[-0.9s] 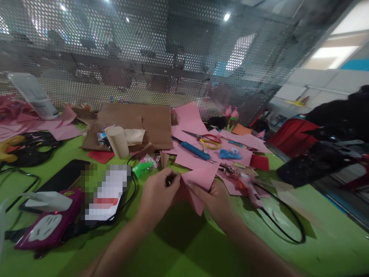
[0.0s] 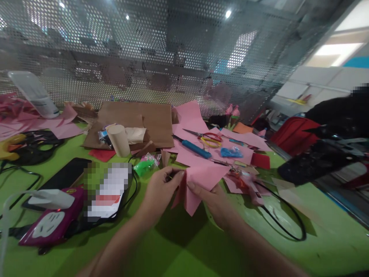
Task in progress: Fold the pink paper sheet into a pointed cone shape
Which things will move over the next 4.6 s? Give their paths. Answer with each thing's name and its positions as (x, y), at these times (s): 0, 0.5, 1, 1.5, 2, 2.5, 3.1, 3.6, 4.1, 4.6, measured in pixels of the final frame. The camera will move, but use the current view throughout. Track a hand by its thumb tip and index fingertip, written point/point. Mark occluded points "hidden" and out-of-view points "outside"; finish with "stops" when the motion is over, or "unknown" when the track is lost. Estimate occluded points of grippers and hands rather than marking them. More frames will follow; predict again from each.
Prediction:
pink paper sheet being folded: (201, 183) (207, 178) (208, 173) (210, 174) (210, 174) (195, 172) (198, 172) (204, 180) (205, 178) (204, 185)
left hand: (183, 172)/(187, 174) (190, 179)/(195, 173) (189, 183)/(195, 168) (190, 180)/(195, 168) (196, 197)/(196, 166) (173, 178)/(183, 162) (177, 176)/(186, 168) (170, 184)/(191, 170) (167, 180)/(187, 167) (177, 175)/(187, 174)
right hand: (188, 181)/(186, 177) (193, 175)/(190, 176) (198, 172)/(193, 171) (195, 174)/(191, 172) (196, 173)/(192, 170) (191, 183)/(192, 180) (209, 170)/(217, 154) (215, 176)/(208, 167) (215, 175)/(211, 164) (210, 173)/(206, 170)

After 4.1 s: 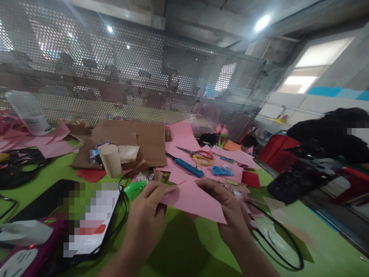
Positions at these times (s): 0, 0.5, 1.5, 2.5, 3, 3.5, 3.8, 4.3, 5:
pink paper sheet being folded: (195, 200) (194, 208) (184, 231) (185, 228) (185, 227) (188, 230) (188, 233) (188, 221) (185, 227)
left hand: (158, 203)/(177, 188) (167, 198)/(177, 197) (174, 199)/(174, 196) (176, 194)/(176, 195) (175, 192)/(177, 196) (173, 188)/(179, 194) (183, 206)/(181, 198) (177, 200)/(181, 200) (180, 204)/(182, 205)
right hand: (205, 197)/(200, 184) (199, 194)/(196, 192) (183, 208)/(185, 205) (184, 204)/(187, 203) (185, 202)/(189, 204) (185, 207)/(188, 207) (186, 215)/(188, 215) (193, 198)/(189, 193) (188, 204)/(188, 204)

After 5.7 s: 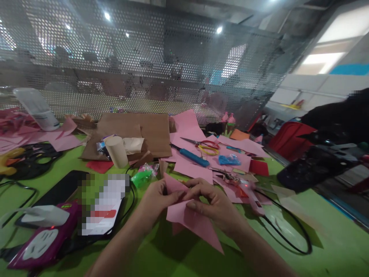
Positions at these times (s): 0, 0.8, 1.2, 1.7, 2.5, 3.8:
pink paper sheet being folded: (190, 215) (194, 207) (195, 206) (196, 208) (195, 225) (188, 212)
left hand: (188, 193)/(188, 193) (177, 179)/(182, 175) (171, 172)/(173, 169) (178, 181)/(181, 182) (184, 191)/(187, 192) (177, 185)/(179, 187)
right hand: (186, 202)/(185, 201) (194, 187)/(194, 194) (195, 184)/(194, 191) (194, 184)/(193, 191) (189, 191)/(190, 192) (197, 189)/(189, 186)

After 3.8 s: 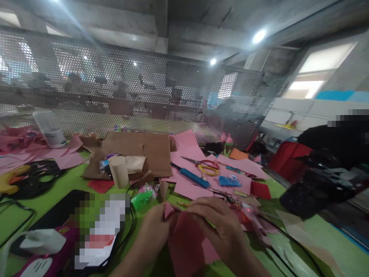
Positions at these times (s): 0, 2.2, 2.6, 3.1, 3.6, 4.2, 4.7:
pink paper sheet being folded: (188, 240) (189, 211) (188, 204) (189, 196) stops
left hand: (176, 209)/(179, 211) (170, 199)/(175, 201) (170, 198)/(174, 202) (174, 205)/(176, 193) (174, 207)/(176, 194) (177, 208)/(180, 194) (176, 210)/(181, 193)

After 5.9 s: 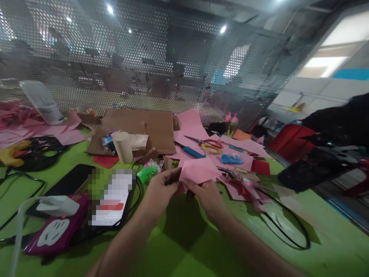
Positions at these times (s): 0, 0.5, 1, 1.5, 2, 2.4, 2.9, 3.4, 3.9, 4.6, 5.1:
pink paper sheet being folded: (197, 172) (197, 171) (197, 172) (196, 174) (194, 173) (193, 175) (193, 183) (199, 182) (201, 181) (199, 184) (201, 195)
left hand: (184, 183)/(187, 167) (184, 183)/(186, 168) (186, 184)/(187, 168) (177, 183)/(182, 167) (179, 181)/(181, 167) (171, 179)/(179, 162) (178, 183)/(186, 170) (180, 178)/(182, 170) (179, 178)/(180, 168) (178, 174)/(178, 174) (180, 178)/(184, 177)

